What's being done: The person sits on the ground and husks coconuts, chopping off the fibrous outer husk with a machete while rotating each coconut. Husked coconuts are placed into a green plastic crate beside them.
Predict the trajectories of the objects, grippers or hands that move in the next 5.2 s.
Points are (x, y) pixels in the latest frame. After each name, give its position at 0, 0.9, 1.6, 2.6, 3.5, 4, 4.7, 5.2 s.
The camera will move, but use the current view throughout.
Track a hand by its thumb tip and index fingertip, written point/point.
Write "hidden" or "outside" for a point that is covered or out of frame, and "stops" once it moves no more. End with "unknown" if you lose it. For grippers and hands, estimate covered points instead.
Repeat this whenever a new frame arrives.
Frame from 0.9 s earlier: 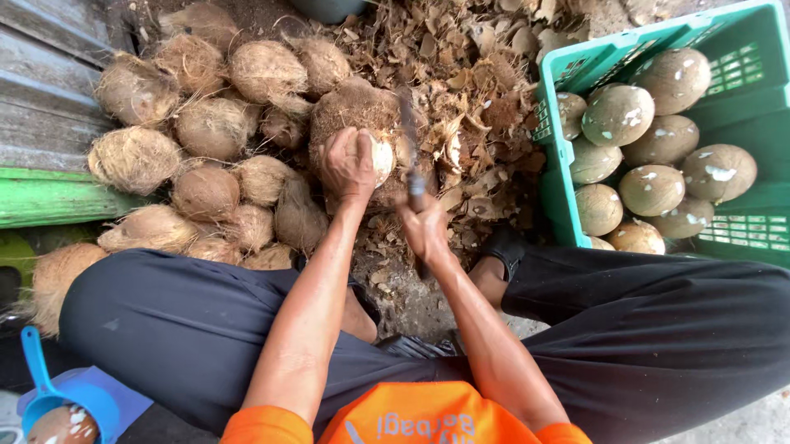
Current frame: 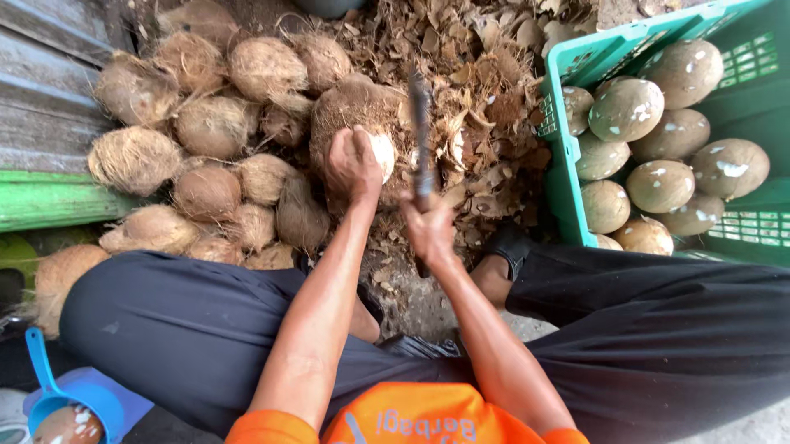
pale peeled coconut: (374, 157) (363, 156) (370, 156) (365, 159) (342, 161) (342, 154) (393, 154) (310, 152)
machete with wooden handle: (422, 170) (415, 175) (414, 171) (413, 174) (434, 166) (428, 163) (409, 197) (404, 177)
left hand: (359, 124)/(360, 135) (350, 112)/(353, 121) (361, 120)/(362, 140) (355, 118)/(361, 127) (339, 163)/(335, 122) (301, 135)/(343, 117) (345, 144)/(394, 120) (276, 144)/(308, 118)
right hand: (405, 203)/(406, 210) (413, 210)/(421, 218) (408, 202)/(419, 217) (408, 212)/(424, 221) (425, 196)/(438, 211) (409, 195)/(421, 213) (394, 207)/(398, 219) (400, 212)/(409, 221)

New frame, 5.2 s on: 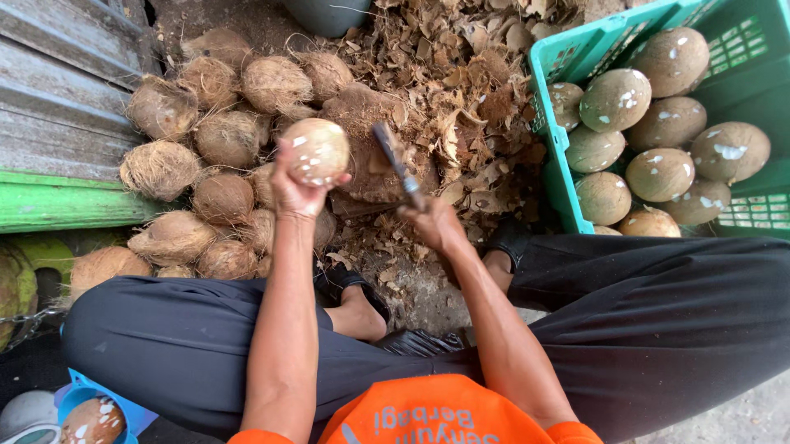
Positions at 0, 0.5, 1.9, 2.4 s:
pale peeled coconut: (315, 152) (388, 165) (369, 161) (368, 162)
machete with wooden handle: (405, 176) (443, 151) (412, 175) (407, 179)
left hand: (283, 143)/(313, 123) (382, 134)/(375, 149) (353, 124)/(355, 140) (367, 129)/(356, 148)
right hand: (403, 209)/(411, 218) (426, 179)/(439, 198) (407, 196)/(412, 217) (400, 208)/(401, 216)

